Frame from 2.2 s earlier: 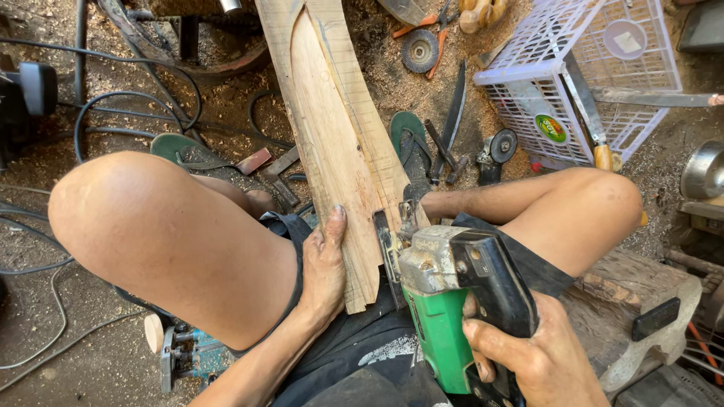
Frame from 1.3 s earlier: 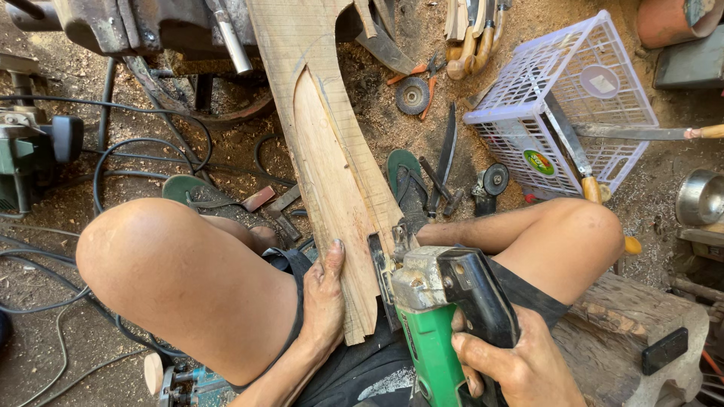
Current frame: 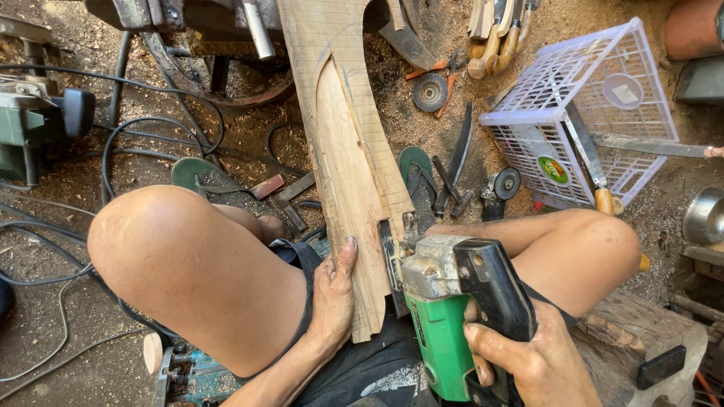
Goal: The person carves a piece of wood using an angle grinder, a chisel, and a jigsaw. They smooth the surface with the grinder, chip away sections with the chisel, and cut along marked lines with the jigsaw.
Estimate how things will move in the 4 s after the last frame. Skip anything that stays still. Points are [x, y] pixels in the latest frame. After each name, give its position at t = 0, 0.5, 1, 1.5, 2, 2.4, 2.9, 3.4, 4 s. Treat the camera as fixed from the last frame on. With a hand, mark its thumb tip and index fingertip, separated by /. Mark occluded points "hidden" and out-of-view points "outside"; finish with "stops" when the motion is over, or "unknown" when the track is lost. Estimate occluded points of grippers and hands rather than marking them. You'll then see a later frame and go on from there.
green and black jigsaw: [452, 301] [455, 295] [455, 289] [455, 281] [454, 274] [452, 272] [451, 265] [448, 247] [446, 246]
left hand: [347, 242]/[366, 244] [349, 242]/[368, 241] [349, 241]/[369, 241] [351, 242]/[370, 244] [351, 242]/[370, 246] [351, 243]/[369, 244] [352, 244]/[371, 247] [353, 244]/[371, 248] [346, 168]/[323, 170]
right hand: [472, 330]/[471, 315] [476, 323]/[475, 310] [478, 317]/[475, 305] [479, 310]/[476, 299] [476, 301]/[473, 292] [475, 298]/[473, 288] [473, 293]/[472, 280] [469, 274]/[468, 260] [465, 272]/[463, 256]

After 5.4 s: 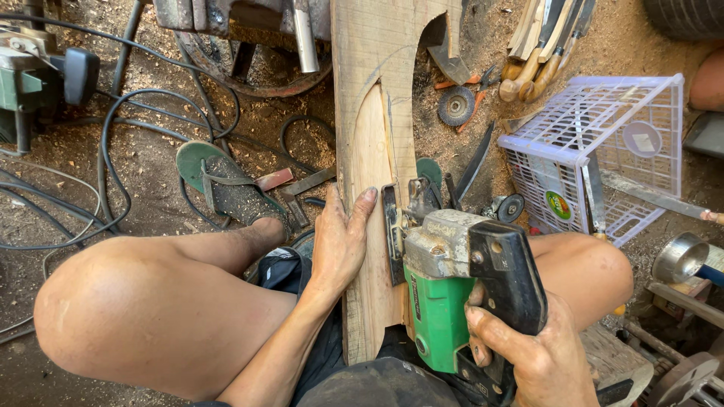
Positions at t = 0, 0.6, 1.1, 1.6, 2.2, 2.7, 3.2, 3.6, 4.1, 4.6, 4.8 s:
green and black jigsaw: [457, 280] [458, 273] [457, 264] [459, 255] [459, 247] [459, 241] [460, 234] [460, 228] [459, 220] [458, 214] [458, 210]
long carved wooden plank: [374, 161] [376, 159] [375, 155] [377, 151] [378, 148] [379, 146] [379, 143] [380, 139] [382, 135] [382, 128] [383, 127]
right hand: [476, 311]/[477, 299] [479, 305]/[478, 293] [476, 294]/[477, 283] [476, 286]/[476, 276] [478, 278]/[479, 267] [478, 272]/[479, 261] [478, 264]/[479, 254] [480, 259]/[482, 246] [479, 250]/[485, 237] [479, 240]/[487, 225] [478, 236]/[485, 223]

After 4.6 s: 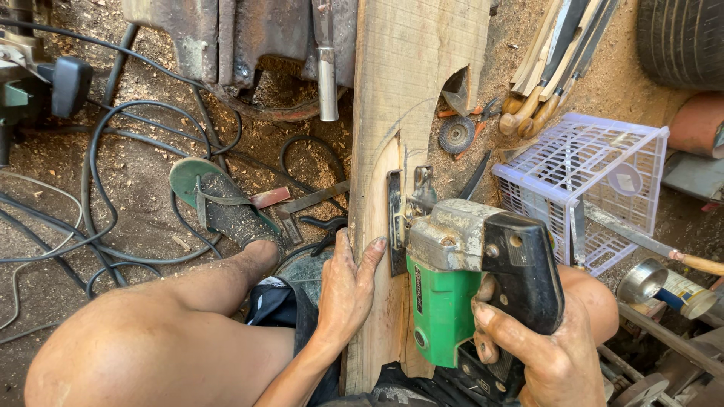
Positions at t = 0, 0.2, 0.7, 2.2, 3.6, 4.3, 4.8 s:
green and black jigsaw: [464, 275] [464, 271] [464, 264] [465, 244] [470, 222] [697, 344] [535, 249]
long carved wooden plank: [390, 171] [391, 169] [391, 168] [397, 147] [391, 140] [388, 174] [371, 174]
left hand: [380, 239]/[362, 231] [381, 240]/[362, 232] [380, 240]/[367, 237] [380, 243]/[367, 243] [370, 229]/[359, 227] [383, 228]/[365, 196] [379, 202]/[347, 169]
right hand: [484, 307]/[491, 288] [484, 302]/[489, 287] [486, 299]/[491, 281] [483, 278]/[491, 257] [512, 229]/[487, 225] [711, 394]/[697, 358] [558, 278]/[565, 270]

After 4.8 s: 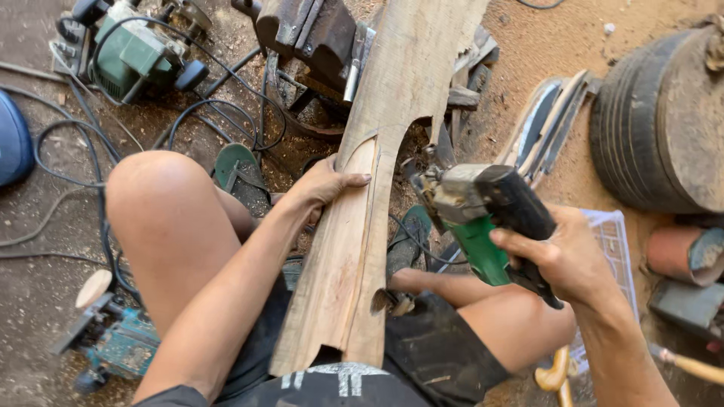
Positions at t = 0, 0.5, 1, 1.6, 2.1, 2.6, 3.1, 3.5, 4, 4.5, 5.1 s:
green and black jigsaw: [481, 215] [454, 184] [463, 180] [468, 176] [465, 168] [460, 162] [457, 157] [456, 154] [459, 154] [457, 150] [451, 144]
long carved wooden plank: [368, 164] [361, 176] [365, 174] [365, 177] stops
left hand: [369, 179]/[351, 164] [364, 184]/[358, 174] [366, 187]/[360, 179] stops
right hand: [498, 238]/[506, 239] [483, 207]/[478, 194] [503, 201]/[500, 190] [511, 202]/[507, 191] [506, 193]/[494, 180] [511, 185]/[484, 172] [515, 178]/[489, 167] [503, 177]/[487, 165] [515, 175]/[497, 160] [514, 171]/[485, 154] [514, 157]/[473, 136]

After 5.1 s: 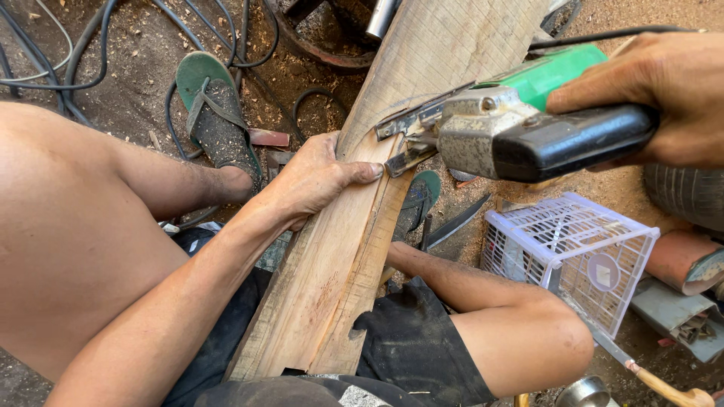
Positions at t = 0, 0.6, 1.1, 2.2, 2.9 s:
green and black jigsaw: [509, 124] [520, 152] [533, 248] [582, 254] [574, 236]
long carved wooden plank: [372, 153] [371, 146] [353, 166] [326, 193] [343, 190]
left hand: [378, 171]/[370, 152] [375, 167]/[371, 141] [308, 143]/[350, 162] [282, 294]/[294, 261] [295, 294]/[308, 264]
right hand: [594, 171]/[546, 120] [591, 212]/[553, 177] [558, 248]/[560, 245] [612, 240]/[611, 238] [602, 226]/[607, 224]

